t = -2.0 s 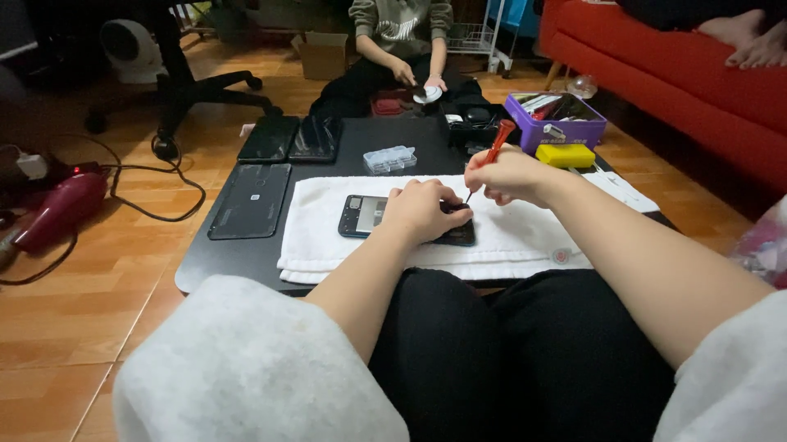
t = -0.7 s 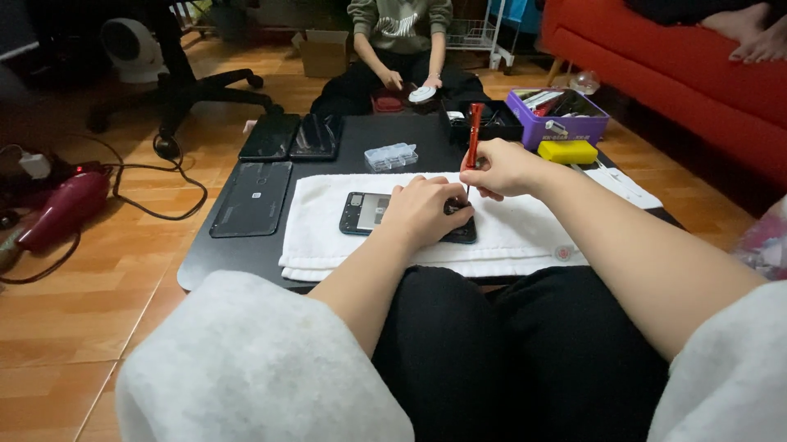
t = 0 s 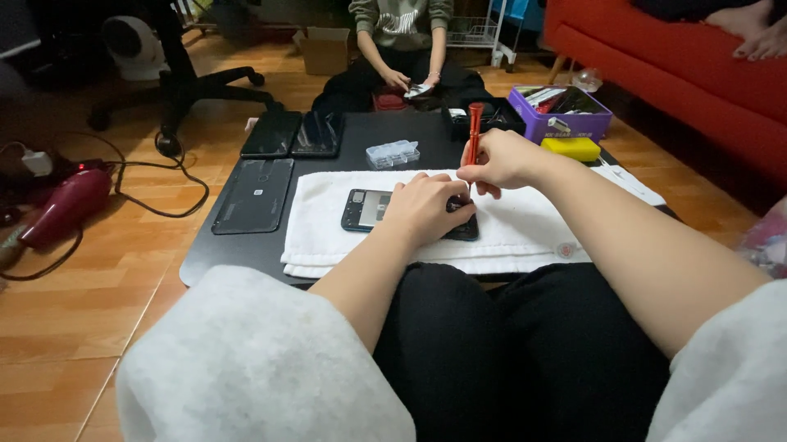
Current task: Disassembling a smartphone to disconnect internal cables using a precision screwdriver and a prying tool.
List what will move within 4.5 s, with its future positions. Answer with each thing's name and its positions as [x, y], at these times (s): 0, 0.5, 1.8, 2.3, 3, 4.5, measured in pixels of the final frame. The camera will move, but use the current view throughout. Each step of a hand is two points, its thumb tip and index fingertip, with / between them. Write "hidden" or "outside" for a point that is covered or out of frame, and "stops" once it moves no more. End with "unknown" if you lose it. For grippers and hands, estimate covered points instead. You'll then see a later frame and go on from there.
red precision screwdriver: [473, 145] [484, 145] [483, 146] [477, 146] [488, 145] [498, 150]
right hand: [462, 178]/[468, 181] [466, 171]/[468, 181] [467, 175]/[483, 177] [464, 164]/[469, 174] [476, 164]/[486, 170] [469, 162]/[474, 171]

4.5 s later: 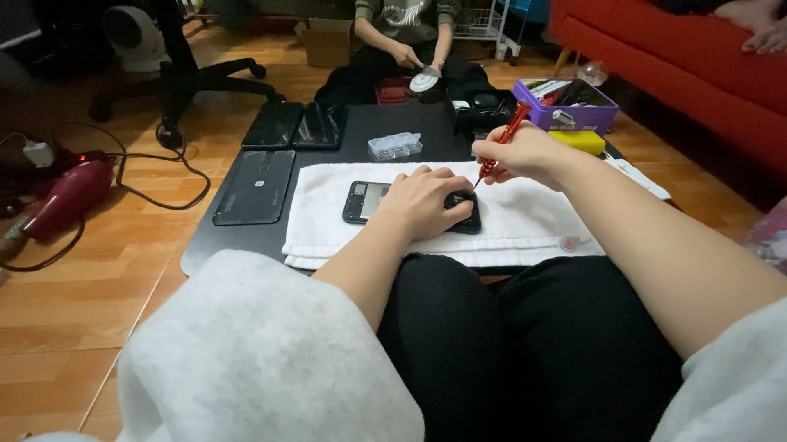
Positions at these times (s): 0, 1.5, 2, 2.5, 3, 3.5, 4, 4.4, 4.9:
red precision screwdriver: [502, 142] [496, 137] [500, 140] [498, 139] [497, 137] [498, 133] [491, 169] [481, 166] [481, 163]
right hand: [471, 155]/[476, 164] [481, 157]/[484, 166] [480, 152]/[475, 164] [481, 159]/[484, 163] [476, 159]/[481, 163] [482, 155]/[486, 156] [479, 191]/[485, 179] [479, 195]/[476, 182] [481, 194]/[478, 182]

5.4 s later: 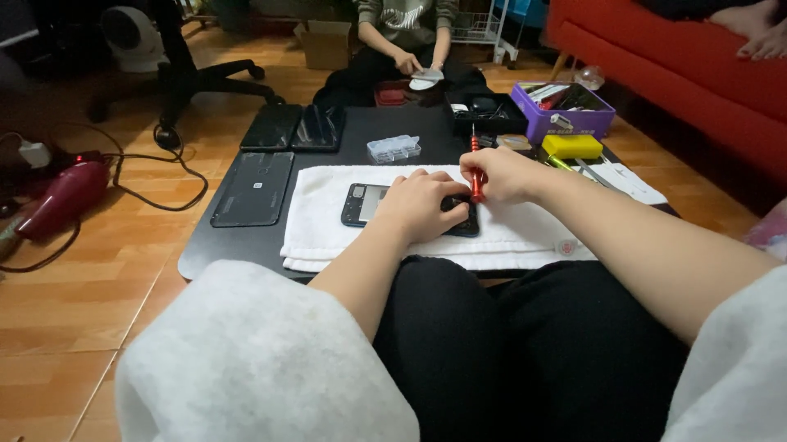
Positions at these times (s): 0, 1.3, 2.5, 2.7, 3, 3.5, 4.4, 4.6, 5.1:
red precision screwdriver: [475, 166] [462, 163] [461, 156] [461, 154] [462, 160] [463, 171] [459, 176] stops
left hand: [471, 208]/[469, 192] [464, 211]/[459, 195] [445, 194]/[449, 191] [445, 195]/[447, 188] [445, 197]/[449, 188] [443, 191]/[449, 186] [379, 158]/[384, 160] [376, 150]/[384, 152] [376, 154]/[375, 154]
right hand: [480, 199]/[476, 188] [478, 190]/[459, 186] [463, 188]/[455, 178] [459, 188]/[452, 176] [459, 192]/[454, 179] [467, 186]/[454, 185] [461, 194]/[454, 187] stops

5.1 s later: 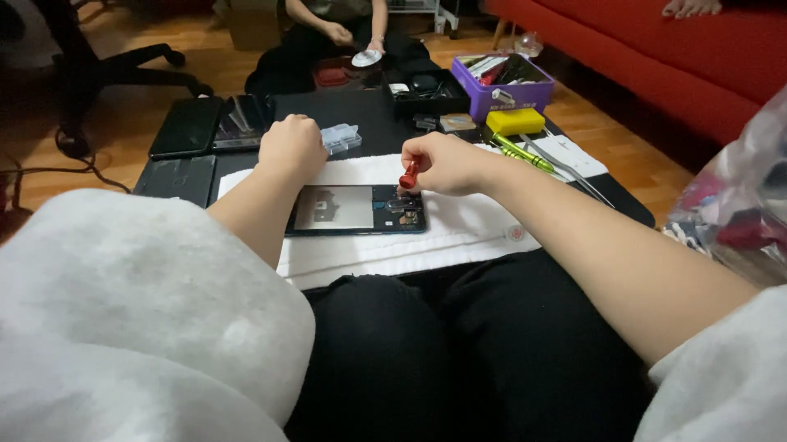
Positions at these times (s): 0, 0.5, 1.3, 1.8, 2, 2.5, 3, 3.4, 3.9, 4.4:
red precision screwdriver: [412, 171] [412, 170] [423, 128] [420, 128] [418, 126] [410, 131] [414, 129] [415, 128] [403, 129] [403, 129]
left hand: [316, 149]/[315, 148] [311, 146]/[311, 150] [343, 161]/[345, 156] [381, 182]/[384, 180] [381, 183]/[388, 179] [380, 182]/[393, 181] [380, 180]/[390, 175] [376, 182]/[384, 172] [376, 184]/[385, 180] [405, 179]/[402, 175]
right hand: [409, 188]/[406, 183] [405, 190]/[404, 183] [407, 104]/[400, 144] [395, 139]/[405, 156] [392, 134]/[401, 153] [384, 141]/[399, 153] [385, 138]/[404, 154] [388, 138]/[404, 152] [380, 146]/[399, 155] [389, 151]/[393, 161]

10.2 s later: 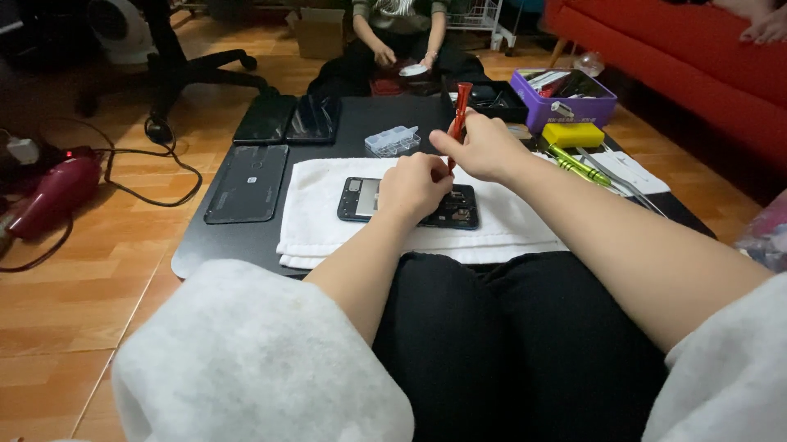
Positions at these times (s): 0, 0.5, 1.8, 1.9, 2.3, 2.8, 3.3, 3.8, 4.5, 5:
left hand: [452, 181]/[447, 177] [449, 182]/[448, 178] [453, 179]/[449, 175] [453, 181]/[447, 177] [452, 180]/[446, 178] [455, 180]/[445, 179] [452, 180]/[446, 178] [454, 183]/[448, 182] [443, 180]/[449, 173] [436, 179]/[444, 175]
right hand: [437, 136]/[452, 142] [446, 133]/[464, 139] [446, 150]/[449, 147] [447, 149]/[450, 145] [442, 151]/[445, 131] [444, 148]/[452, 143] [444, 149]/[446, 145] [444, 144]/[459, 152] stops

